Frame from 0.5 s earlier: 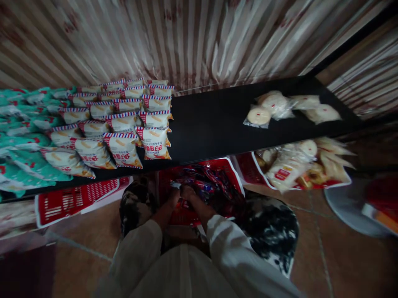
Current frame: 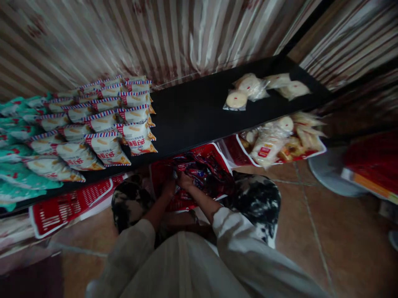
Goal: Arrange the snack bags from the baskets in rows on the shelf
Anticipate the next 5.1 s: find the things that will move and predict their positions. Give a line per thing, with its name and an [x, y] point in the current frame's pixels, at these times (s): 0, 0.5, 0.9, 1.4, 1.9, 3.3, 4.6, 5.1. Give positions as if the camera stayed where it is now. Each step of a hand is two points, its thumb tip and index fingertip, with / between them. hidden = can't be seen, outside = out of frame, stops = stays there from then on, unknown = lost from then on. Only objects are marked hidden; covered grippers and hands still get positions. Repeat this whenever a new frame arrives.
white snack bag with striped edges: [175, 175] [177, 183] [171, 191] [165, 202] [166, 184] [140, 153] [137, 155] [136, 154]

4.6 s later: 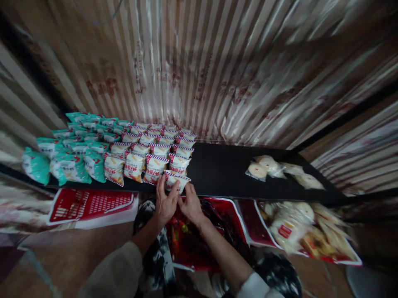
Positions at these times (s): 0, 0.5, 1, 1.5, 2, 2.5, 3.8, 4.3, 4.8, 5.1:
left hand: [175, 193]/[180, 183] [179, 192]/[180, 180] [178, 190]/[180, 179] [179, 190]/[180, 179] [179, 190]/[180, 180] [179, 190]/[180, 179] [179, 189]/[180, 178] stops
right hand: [180, 195]/[180, 183] [195, 164]/[195, 159] [192, 154]/[193, 149] [190, 152]/[191, 149] [191, 150]/[191, 149] [191, 144]/[191, 147] [190, 150]/[191, 151] [194, 153]/[193, 154] [189, 156]/[189, 155] [190, 159]/[190, 158]

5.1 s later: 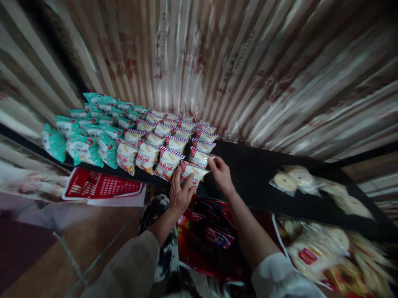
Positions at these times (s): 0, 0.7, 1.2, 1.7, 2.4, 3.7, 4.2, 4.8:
left hand: [193, 186]/[192, 175] [191, 186]/[193, 174] [182, 195]/[189, 186] [182, 195]/[191, 183] [185, 192]/[194, 182] [189, 190]/[197, 181] stops
right hand: [209, 158]/[207, 157] [196, 183]/[199, 177] [196, 189]/[200, 183] [195, 183]/[200, 178] [206, 175]/[203, 166] unknown

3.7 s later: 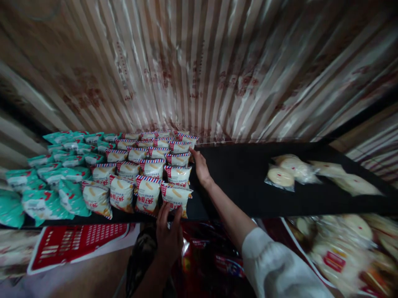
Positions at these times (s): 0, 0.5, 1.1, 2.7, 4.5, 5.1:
left hand: [176, 222]/[182, 208] [177, 221]/[181, 207] [176, 225]/[182, 211] [195, 288]/[193, 265] [193, 267]/[195, 257] outside

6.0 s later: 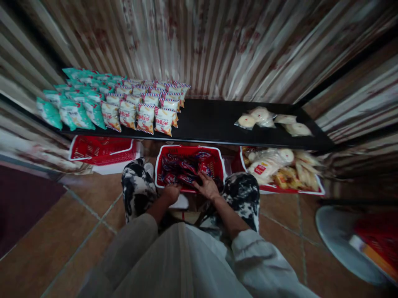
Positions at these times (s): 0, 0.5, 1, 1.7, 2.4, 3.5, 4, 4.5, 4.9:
red and purple snack pouch: hidden hidden hidden hidden [199, 145] [223, 131] [214, 139] [208, 139] [209, 115]
left hand: [179, 191]/[181, 189] [178, 190]/[181, 189] [182, 193]/[181, 186] [178, 186]/[181, 188] [200, 116]/[205, 116] [206, 121]/[210, 121] [202, 123]/[208, 125] [197, 127]/[204, 124] [207, 112]/[210, 104]
right hand: [194, 181]/[199, 172] [199, 191]/[196, 173] [197, 189]/[190, 171] [195, 176]/[192, 170] [206, 150]/[203, 152] [226, 124]/[226, 118] [221, 123]/[221, 120] [214, 121]/[214, 120] [213, 103]/[215, 99]

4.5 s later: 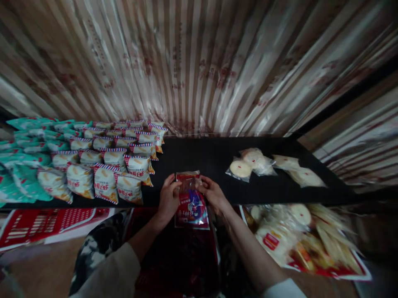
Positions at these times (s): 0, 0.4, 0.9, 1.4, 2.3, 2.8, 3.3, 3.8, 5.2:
red and purple snack pouch: [191, 200] [190, 163] [178, 142] stops
left hand: [174, 188]/[183, 184] [185, 168]/[189, 157] [183, 159]/[183, 149] [184, 157]/[182, 151] unknown
right hand: [194, 184]/[196, 176] [192, 153]/[195, 146] [184, 138]/[184, 132] [182, 137]/[183, 128] [158, 140]/[160, 132] [160, 141]/[162, 135] [152, 159]/[154, 153] [146, 169]/[151, 158] [192, 238]/[187, 232]

